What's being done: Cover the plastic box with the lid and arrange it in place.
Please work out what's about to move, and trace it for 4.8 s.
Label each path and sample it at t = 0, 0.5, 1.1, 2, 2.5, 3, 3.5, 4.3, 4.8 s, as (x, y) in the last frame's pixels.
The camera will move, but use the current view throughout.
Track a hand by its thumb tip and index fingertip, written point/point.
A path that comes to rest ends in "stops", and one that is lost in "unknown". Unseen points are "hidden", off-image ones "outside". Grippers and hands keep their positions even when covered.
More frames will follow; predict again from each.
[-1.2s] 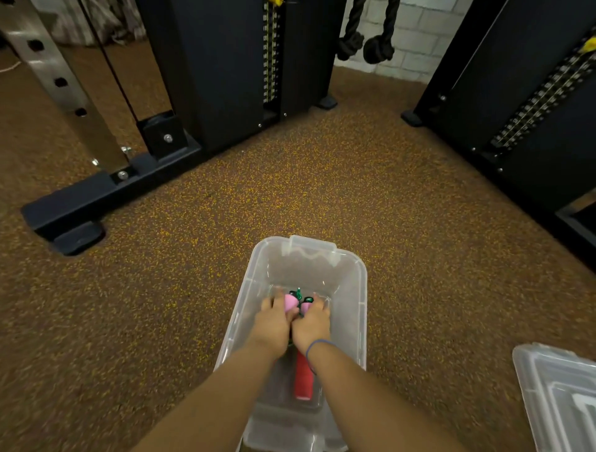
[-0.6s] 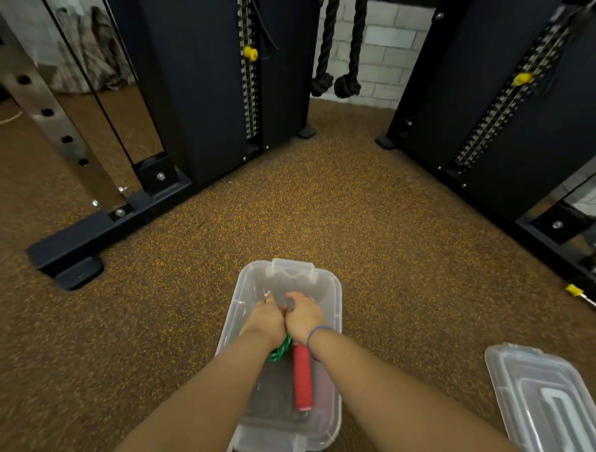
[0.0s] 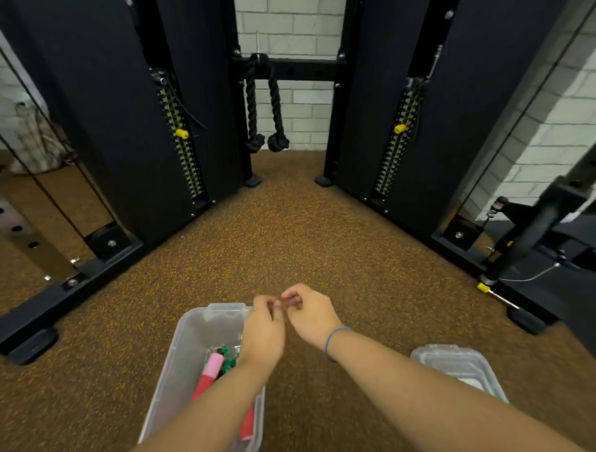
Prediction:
green jump rope with red and pink handles: (220, 375) (220, 375) (220, 375) (220, 375) (220, 375) (220, 375) (220, 375) (204, 386) (213, 381)
clear plastic box: (207, 377) (207, 377) (207, 377) (207, 377) (207, 377) (207, 377) (207, 377) (212, 394) (224, 386)
clear plastic lid with white handle: (460, 371) (460, 371) (468, 417) (407, 382) (308, 351) (213, 376) (209, 384) (214, 383) (227, 377)
left hand: (280, 301)/(282, 300) (403, 350)/(389, 327) (452, 413)/(426, 398) (374, 363)/(357, 357) (263, 334)/(253, 333) (169, 355)/(161, 363) (164, 367)/(159, 370) (123, 421)/outside (149, 390)/(178, 418)
right hand: (297, 310)/(288, 301) (459, 370)/(446, 358) (488, 410)/(500, 394) (452, 388)/(447, 383) (346, 349)/(357, 338) (256, 368)/(272, 358) (249, 377)/(264, 363) (218, 290)/(242, 300) (232, 296)/(263, 307)

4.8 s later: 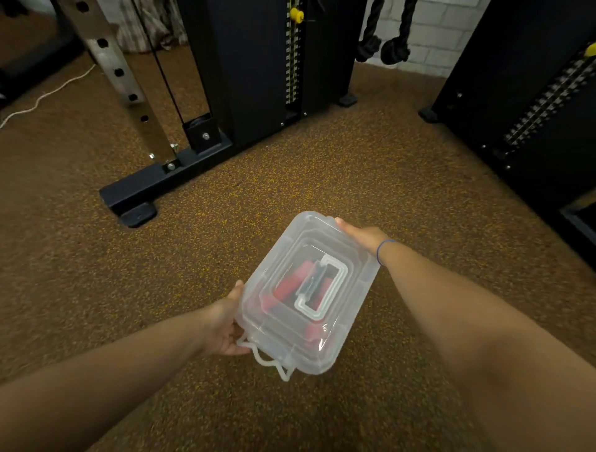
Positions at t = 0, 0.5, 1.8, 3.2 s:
green jump rope with red and pink handles: (298, 291) (372, 276) (400, 244) (412, 241)
clear plastic box: (307, 298) (385, 287) (396, 257) (400, 252)
clear plastic lid with white handle: (309, 291) (392, 280) (404, 241) (408, 239)
left hand: (244, 280)/(263, 312) (342, 241)/(321, 250) (362, 216)/(332, 214) (398, 213)/(357, 207)
right hand: (334, 217)/(354, 236) (452, 253)/(446, 275) (460, 241)/(475, 247) (451, 234)/(465, 227)

